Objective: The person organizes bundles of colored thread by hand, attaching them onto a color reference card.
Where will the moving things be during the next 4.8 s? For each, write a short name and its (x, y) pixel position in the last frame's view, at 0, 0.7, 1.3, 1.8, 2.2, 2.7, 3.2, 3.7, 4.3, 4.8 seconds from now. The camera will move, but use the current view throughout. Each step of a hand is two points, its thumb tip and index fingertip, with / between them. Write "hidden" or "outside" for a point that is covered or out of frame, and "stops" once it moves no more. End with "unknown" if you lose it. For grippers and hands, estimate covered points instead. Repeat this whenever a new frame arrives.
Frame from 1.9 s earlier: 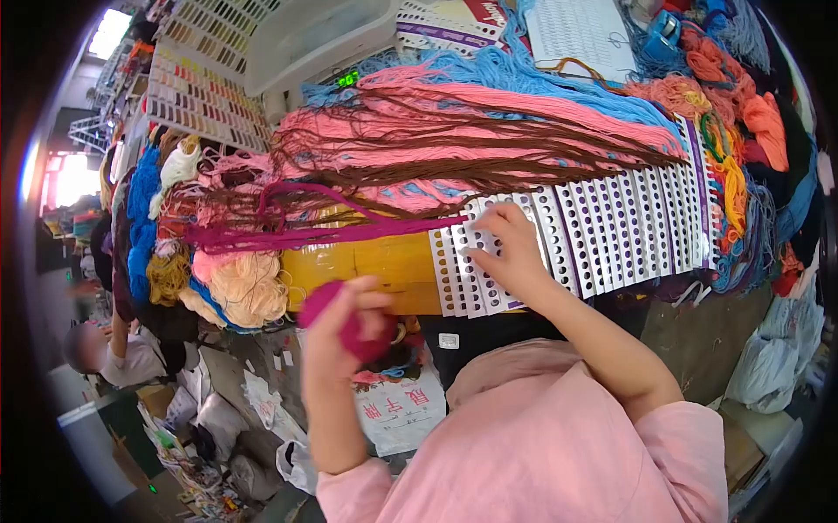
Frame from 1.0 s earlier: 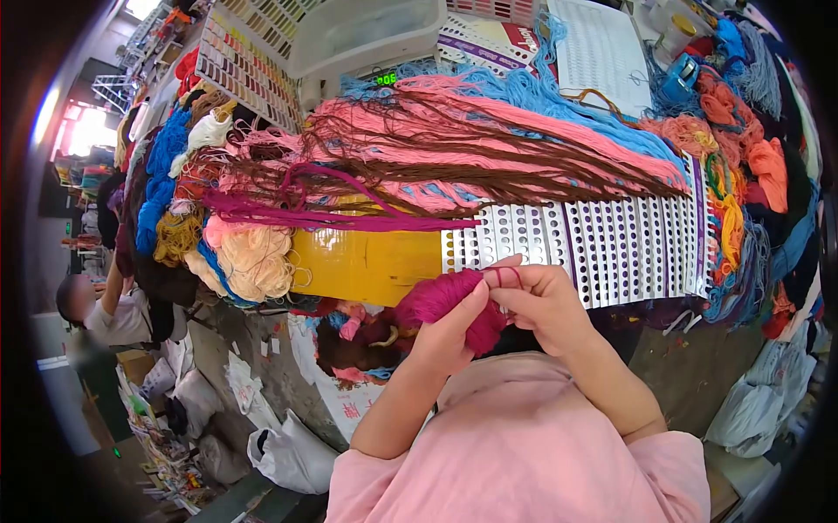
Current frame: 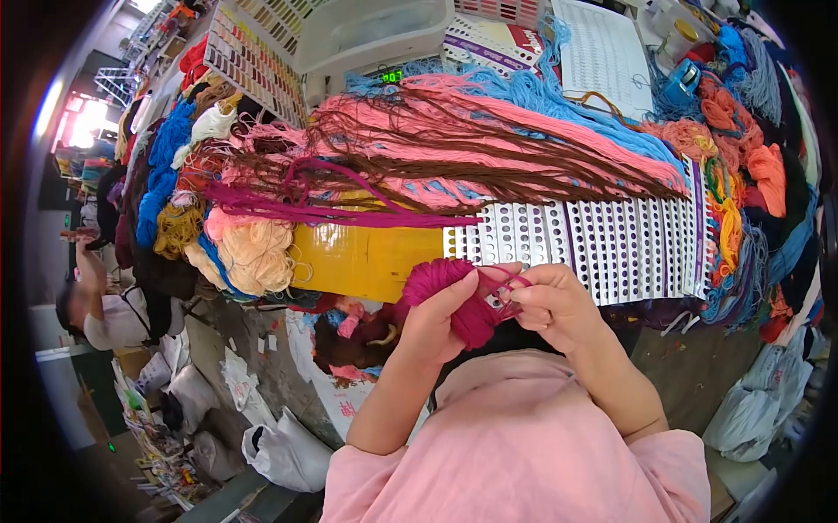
magenta thread skein: (452, 297) (447, 295) (418, 299) (391, 261) (436, 241) (445, 237) (449, 236) (284, 267) (458, 286) (445, 287)
magenta thread strands: (511, 282) (499, 279) (541, 277) (650, 178) (599, 184) (610, 184) (611, 193) (366, 218) (367, 210) hidden
left hand: (468, 274)/(502, 268) (478, 281)/(503, 268) (387, 267)/(386, 278) (414, 235)/(425, 233) (498, 224)/(492, 231) (502, 223)/(504, 228) (498, 221)/(508, 218) (220, 213)/(224, 209) (464, 253)/(507, 256) (488, 271)/(516, 268)
right hand: (520, 291)/(510, 292) (514, 300)/(503, 299) (613, 259)/(613, 249) (612, 202)/(609, 199) (521, 227)/(522, 216) (510, 252)/(514, 219) (531, 223)/(522, 212) (504, 239)/(509, 210) (516, 276)/(507, 278) (528, 276)/(511, 284)

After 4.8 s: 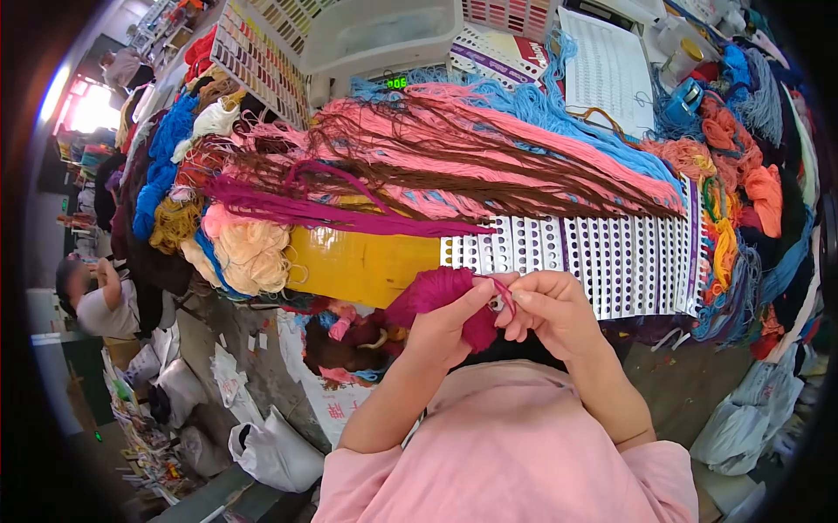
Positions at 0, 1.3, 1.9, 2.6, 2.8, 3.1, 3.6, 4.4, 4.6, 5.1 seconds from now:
magenta thread skein: (443, 299) (444, 306) (456, 307) (460, 307) (461, 308) (461, 307) (463, 308) (360, 329) (375, 294) (452, 249)
magenta thread strands: (503, 294) (499, 285) (513, 287) (523, 290) (524, 291) (525, 289) (523, 294) (622, 276) (723, 206) (633, 202)
left hand: (485, 285)/(512, 283) (470, 285)/(508, 274) (483, 291)/(515, 282) (490, 292)/(519, 277) (484, 291)/(516, 278) (483, 293)/(511, 289) (485, 289)/(508, 280) (275, 305)/(273, 299) (381, 248)/(391, 251) (514, 239)/(516, 248)
right hand: (525, 291)/(507, 299) (518, 296)/(507, 295) (511, 307)/(497, 299) (509, 306)/(498, 300) (520, 306)/(512, 307) (527, 303)/(518, 299) (513, 309)/(504, 307) (769, 254)/(770, 241) (672, 213)/(668, 205) (524, 256)/(530, 228)

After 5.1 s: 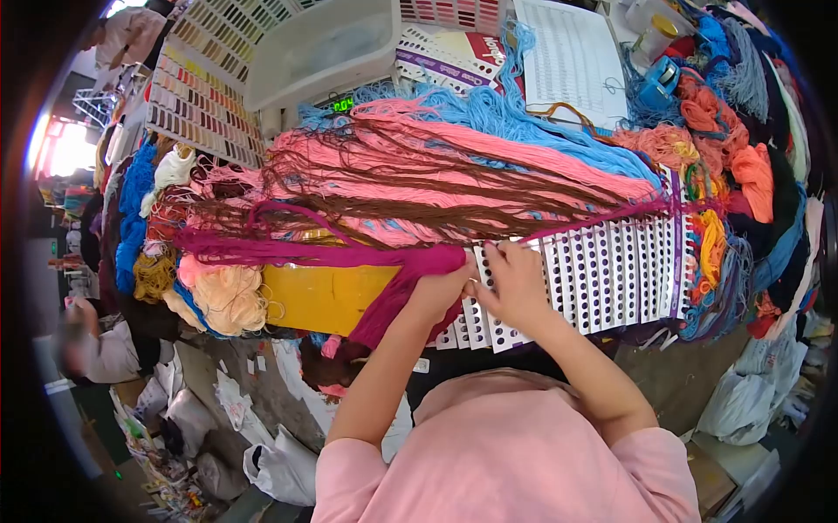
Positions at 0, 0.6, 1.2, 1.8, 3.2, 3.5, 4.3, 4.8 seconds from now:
magenta thread skein: (412, 281) (421, 282) (266, 318) (420, 349) (396, 362) (404, 364) (415, 359) (339, 356)
magenta thread strands: (602, 217) (611, 219) (342, 257) (324, 283) hidden hidden hidden hidden
magenta thread strands: hidden hidden hidden hidden (445, 363) (451, 352) (469, 351) (618, 275)
left hand: (476, 264)/(479, 273) (442, 258)/(456, 254) (205, 273)/(208, 272) (427, 324)/(470, 315) (428, 342)/(467, 335) (430, 345)/(472, 326) (447, 341)/(473, 331) (245, 353)/(246, 348)
right hand: (487, 282)/(491, 253) (504, 261)/(498, 254) (480, 276)/(488, 246) (481, 336)/(474, 340) (471, 369)/(467, 370) (484, 345)/(476, 353) (487, 349)/(478, 352) (791, 251)/(787, 240)

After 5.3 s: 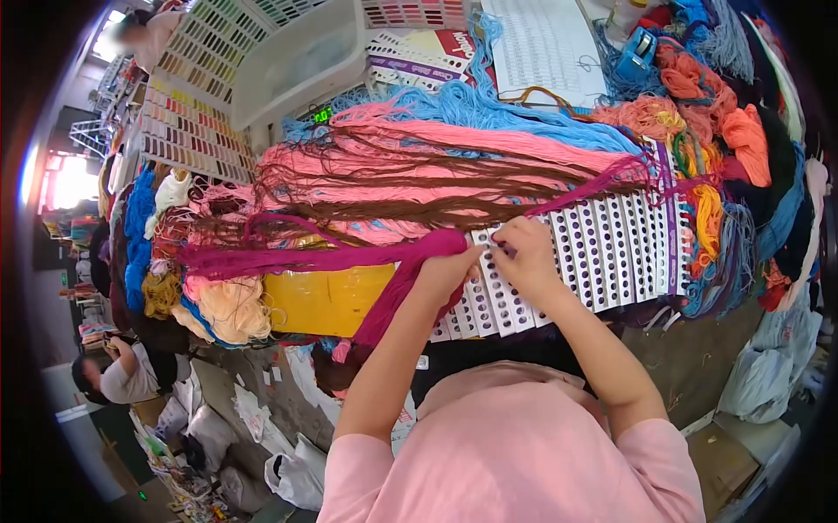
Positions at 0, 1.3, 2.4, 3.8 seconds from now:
magenta thread skein: (416, 272) (298, 319) (398, 357) (405, 356)
magenta thread strands: (589, 191) (357, 258) (306, 295) hidden
magenta thread strands: hidden hidden (444, 338) (461, 332)
left hand: (478, 252)/(478, 257) (237, 261)/(244, 268) (417, 337)/(448, 321) (414, 332)/(450, 325)
right hand: (499, 250)/(497, 240) (485, 260)/(486, 233) (470, 345)/(456, 352) (478, 343)/(468, 351)

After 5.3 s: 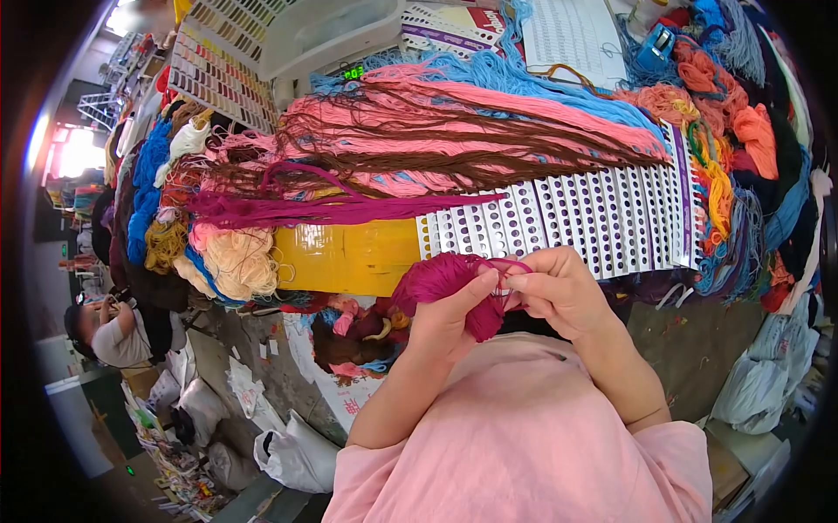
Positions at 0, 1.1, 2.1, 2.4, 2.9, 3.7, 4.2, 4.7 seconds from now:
magenta thread skein: (450, 288) (357, 308) (462, 211) (465, 210) (304, 259) (450, 268) (440, 272) (438, 272)
magenta thread strands: (508, 265) (612, 222) (625, 146) (632, 154) (380, 198) (365, 193) hidden hidden
left hand: (487, 272)/(498, 262) (249, 304)/(247, 305) (516, 192)/(519, 196) (509, 190)/(521, 185) (237, 191)/(242, 195) (493, 254)/(512, 248) (479, 253)/(503, 242) (477, 252)/(502, 243)
right hand: (516, 279)/(505, 285) (792, 186)/(791, 187) (540, 217)/(541, 188) (551, 199)/(545, 193) (529, 212)/(533, 184) (529, 248)/(516, 254) (529, 258)/(515, 265) (519, 261)/(510, 270)

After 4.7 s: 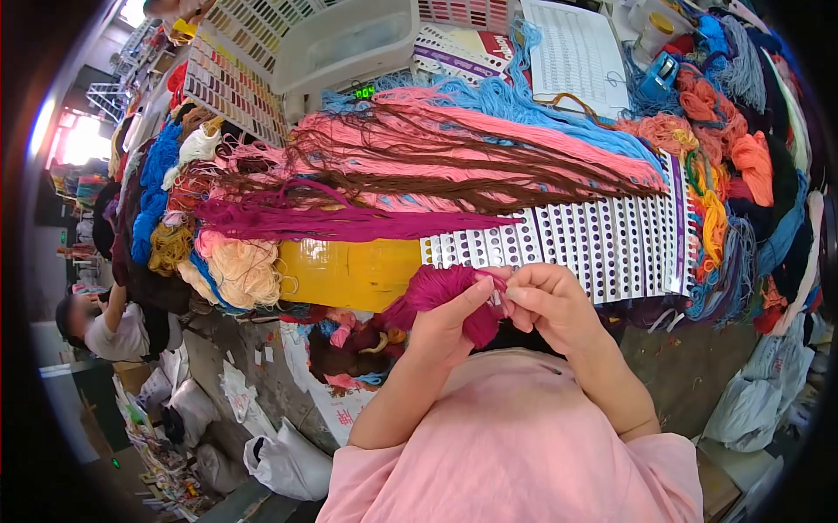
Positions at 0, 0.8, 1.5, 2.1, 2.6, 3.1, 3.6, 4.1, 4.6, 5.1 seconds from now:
magenta thread skein: (443, 297) (457, 300) (372, 309) (466, 233) (486, 229) (501, 224) (303, 268) (469, 225) (478, 224) (486, 230)
magenta thread strands: (498, 282) (516, 293) (569, 284) (620, 187) (617, 191) (626, 201) (375, 223) (360, 225) stops
left hand: (479, 280)/(502, 272) (456, 266)/(508, 274) (296, 284)/(293, 290) (549, 217)/(545, 227) (548, 219)/(549, 227) (548, 221)/(546, 225) (240, 192)/(254, 186) (536, 220)/(533, 223) (537, 221)/(537, 225) (536, 237)/(537, 223)
right hand: (518, 290)/(508, 298) (510, 317)/(506, 318) (710, 246)/(705, 233) (561, 223)/(565, 218) (560, 238)/(564, 219) (568, 221)/(566, 212) (544, 237)/(554, 213) (544, 240)/(550, 213) (549, 236)/(554, 209) (556, 235)/(556, 212)

